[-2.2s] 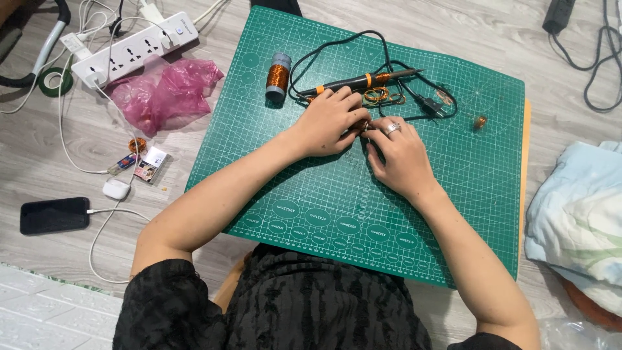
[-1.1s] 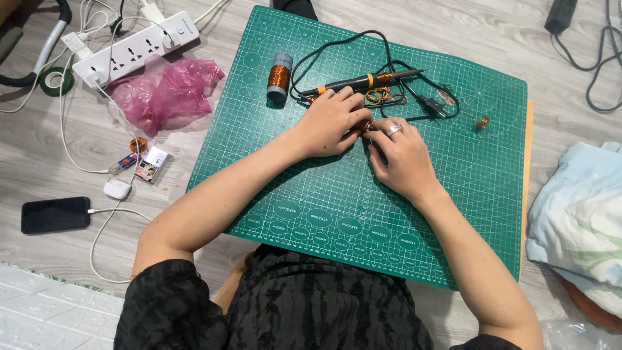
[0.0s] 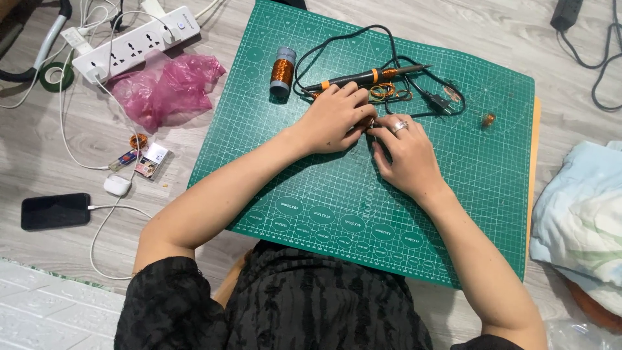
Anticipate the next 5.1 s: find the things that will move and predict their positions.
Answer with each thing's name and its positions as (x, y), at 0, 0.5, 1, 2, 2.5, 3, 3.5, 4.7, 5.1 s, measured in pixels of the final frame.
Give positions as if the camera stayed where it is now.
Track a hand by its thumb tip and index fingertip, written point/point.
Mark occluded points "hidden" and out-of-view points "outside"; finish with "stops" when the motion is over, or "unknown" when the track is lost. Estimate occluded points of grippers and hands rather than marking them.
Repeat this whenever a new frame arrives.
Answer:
motor armature with copper windings: (363, 122) (362, 122) (362, 123) (364, 118) (365, 107) (359, 93) (353, 105) (362, 109) (360, 89)
left hand: (360, 128)/(371, 115) (360, 128)/(371, 114) (360, 129)/(371, 115) (365, 122)/(371, 115) (374, 112)/(383, 98) (366, 79)/(380, 60) (349, 69)/(371, 69) (371, 86)/(376, 72) (347, 62)/(345, 60)
right hand: (375, 141)/(373, 135) (376, 141)/(373, 133) (376, 141)/(373, 134) (382, 136)/(379, 133) (381, 137)/(384, 145) (383, 134)/(385, 138) (378, 132)/(388, 103) (381, 134)/(373, 134) (378, 133)/(371, 128)

